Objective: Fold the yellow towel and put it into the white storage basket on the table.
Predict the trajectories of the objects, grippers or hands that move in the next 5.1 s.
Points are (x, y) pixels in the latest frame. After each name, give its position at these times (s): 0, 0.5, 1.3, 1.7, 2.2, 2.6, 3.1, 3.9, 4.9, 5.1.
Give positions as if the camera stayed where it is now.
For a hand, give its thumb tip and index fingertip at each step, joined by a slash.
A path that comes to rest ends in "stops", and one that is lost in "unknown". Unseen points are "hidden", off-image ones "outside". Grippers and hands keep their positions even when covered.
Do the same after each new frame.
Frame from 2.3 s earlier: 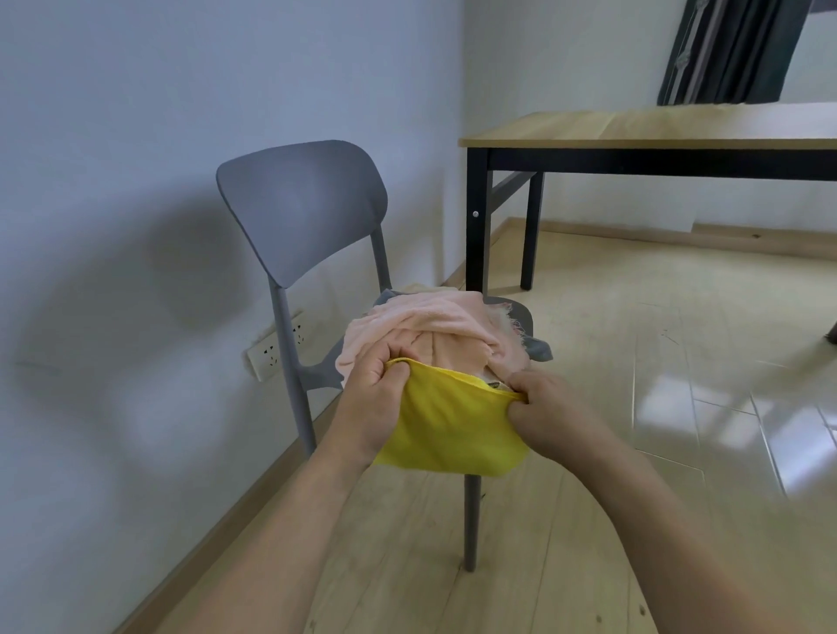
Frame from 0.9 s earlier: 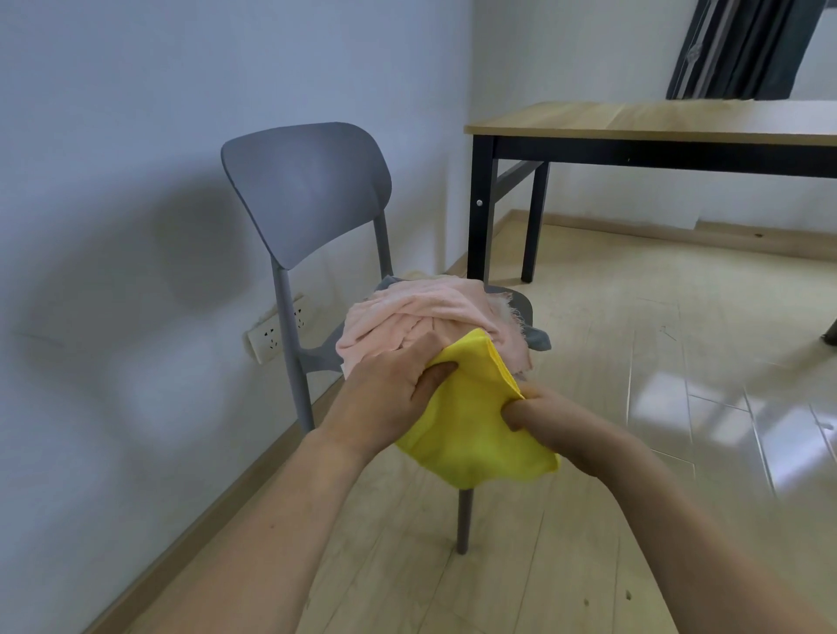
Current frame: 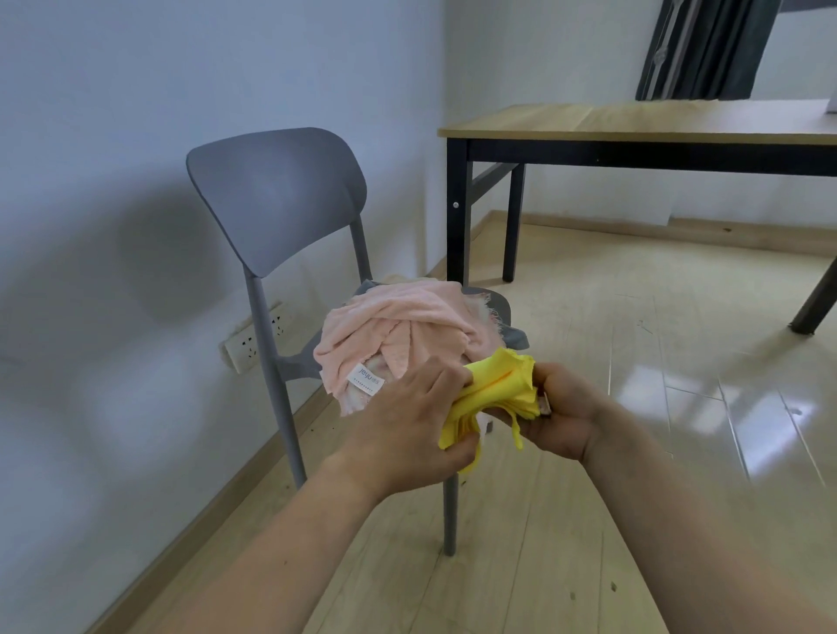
yellow towel: (489, 392) (468, 374) (450, 425) (432, 428) (424, 437) (415, 443) (408, 438) (442, 430) (454, 418) (449, 401)
left hand: (480, 433)/(468, 386) (482, 453)/(429, 371) (396, 386)/(399, 400) (382, 382)/(384, 411) (393, 386)/(390, 418) (396, 395)/(382, 420) (371, 388)/(367, 408) (396, 366)/(407, 388) (412, 397)/(415, 414) (406, 395)/(388, 395)
right hand: (504, 372)/(478, 372) (502, 360)/(476, 362) (473, 401)/(454, 370) (459, 385)/(450, 387) (413, 479)/(433, 426) (443, 437)/(443, 425) (431, 438)/(433, 406) (474, 403)/(474, 401) (507, 358)/(496, 368) (505, 347)/(493, 354)

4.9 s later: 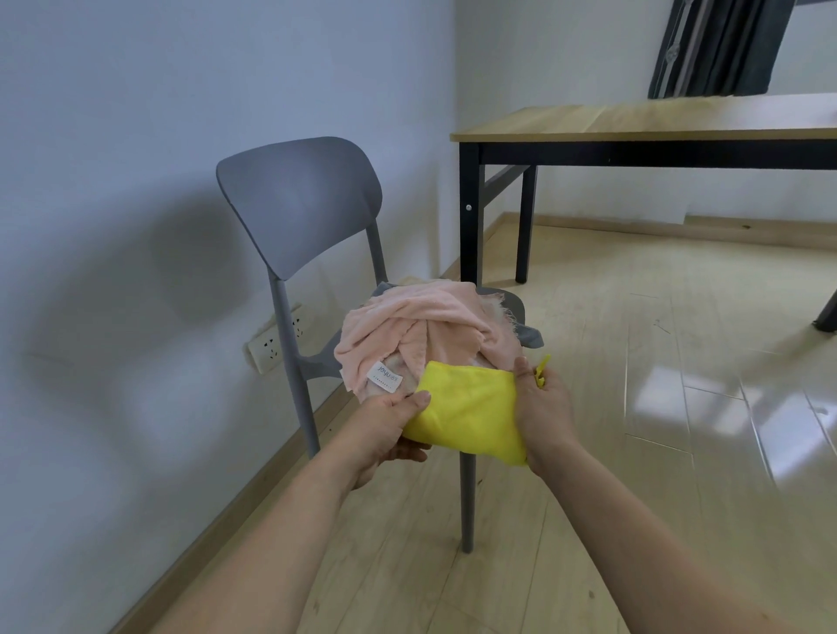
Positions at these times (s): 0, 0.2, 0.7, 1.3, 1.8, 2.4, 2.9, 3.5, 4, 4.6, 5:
yellow towel: (471, 412) (466, 395) (464, 325) (490, 138) outside outside outside outside outside outside outside
left hand: (430, 392)/(434, 408) (424, 389)/(407, 389) (421, 274)/(420, 284) (456, 107)/(459, 117) outside outside outside outside outside outside outside
right hand: (522, 353)/(511, 364) (520, 342)/(508, 350) (508, 268)/(502, 293) (528, 111)/(525, 130) outside outside outside outside outside outside outside

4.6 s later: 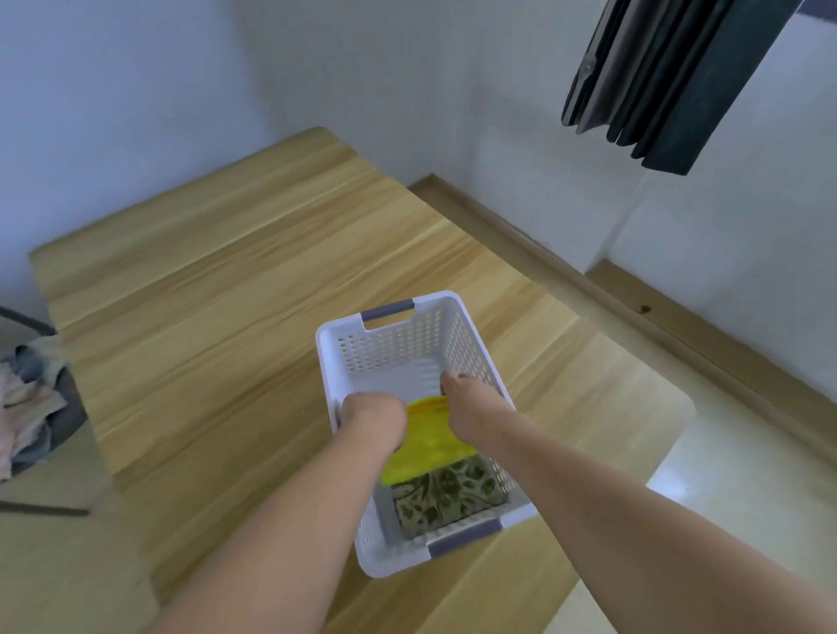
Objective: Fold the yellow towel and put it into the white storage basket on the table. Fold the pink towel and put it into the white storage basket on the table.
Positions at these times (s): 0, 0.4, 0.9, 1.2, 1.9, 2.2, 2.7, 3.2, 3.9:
left hand: (373, 430)/(381, 420) (378, 435)/(382, 426) (381, 416)/(384, 400) (345, 391)/(357, 374) outside outside outside outside outside
right hand: (471, 407)/(451, 388) (473, 422)/(446, 398) (462, 410)/(442, 383) (450, 416)/(443, 388) (24, 514)/(75, 442) outside outside outside outside

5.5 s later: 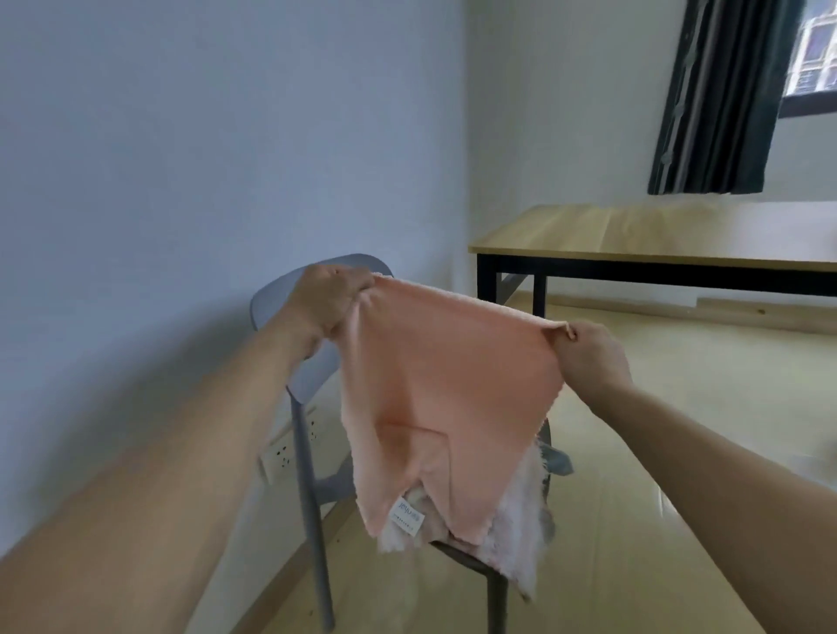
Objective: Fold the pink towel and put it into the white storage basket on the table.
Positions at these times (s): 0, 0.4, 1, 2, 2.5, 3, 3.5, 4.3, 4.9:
pink towel: (445, 399) (472, 513) (466, 606) (430, 582) (428, 581) (436, 588) (432, 599) (545, 581) (516, 587)
left hand: (370, 277)/(365, 289) (390, 281)/(422, 315) (445, 442)/(451, 492) (408, 423)/(383, 486) (408, 467)/(450, 484) (407, 467)/(437, 463) (422, 477)/(456, 469) (452, 493)/(444, 510) (402, 468)/(407, 440)
right hand: (561, 324)/(566, 354) (523, 293)/(527, 330) (529, 450)/(519, 480) (499, 489)/(489, 497) (492, 502)/(459, 487) (457, 501)/(457, 486) (467, 522)/(456, 501) (551, 468)/(564, 479) (572, 455)/(592, 463)

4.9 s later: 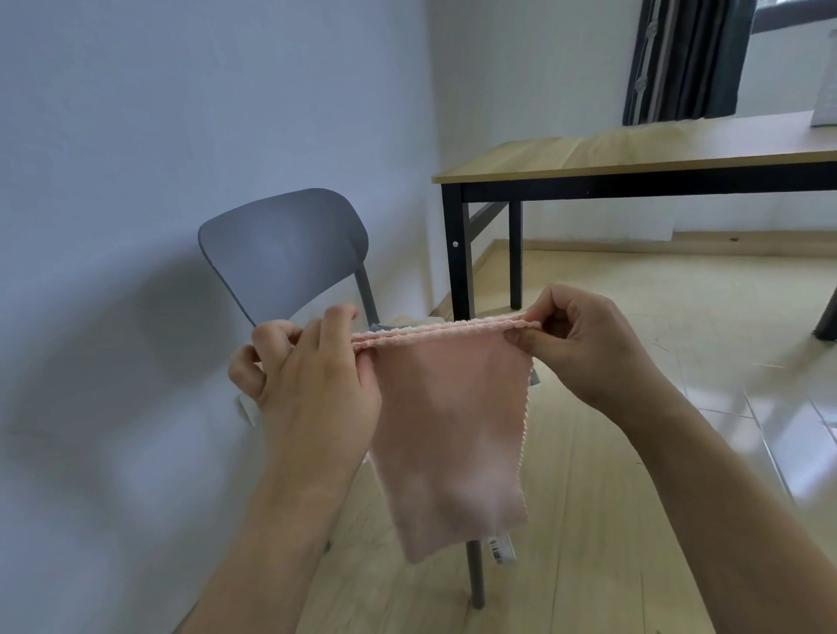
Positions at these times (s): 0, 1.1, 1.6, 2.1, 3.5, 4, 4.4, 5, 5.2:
pink towel: (449, 431) (437, 330) (440, 401) (429, 384) (434, 366) (446, 422) (453, 407) (453, 395) (455, 375)
left hand: (349, 354)/(351, 327) (362, 339)/(356, 336) (394, 382)/(396, 384) (396, 344)/(396, 340) (373, 325)/(379, 327) (400, 464)/(411, 456) (416, 395)/(405, 409) (398, 377)/(389, 378) (393, 352)/(396, 347)
right hand: (508, 327)/(525, 331) (485, 299)/(484, 300) (480, 367)/(483, 368) (444, 331)/(447, 331) (482, 316)/(489, 319) (491, 452)/(496, 453) (497, 394)/(491, 395) (498, 370)/(494, 375) (500, 341)/(485, 351)

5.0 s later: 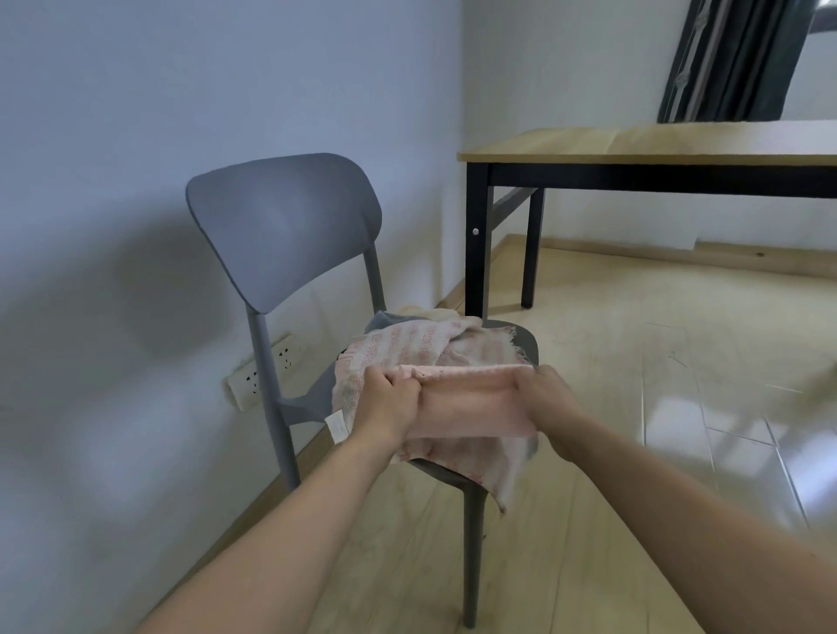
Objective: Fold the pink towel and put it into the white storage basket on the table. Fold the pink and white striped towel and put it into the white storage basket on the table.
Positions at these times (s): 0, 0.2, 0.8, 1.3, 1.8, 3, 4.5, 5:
pink towel: (468, 401) (476, 382) (500, 317) (613, 37) outside outside outside outside
left hand: (407, 376)/(396, 375) (406, 348)/(408, 342) (453, 272)/(451, 294) (548, 1)/(550, 32) outside outside outside outside
right hand: (522, 378)/(516, 382) (534, 346)/(513, 356) (532, 274)/(536, 298) (652, 2)/(644, 53) outside outside outside outside

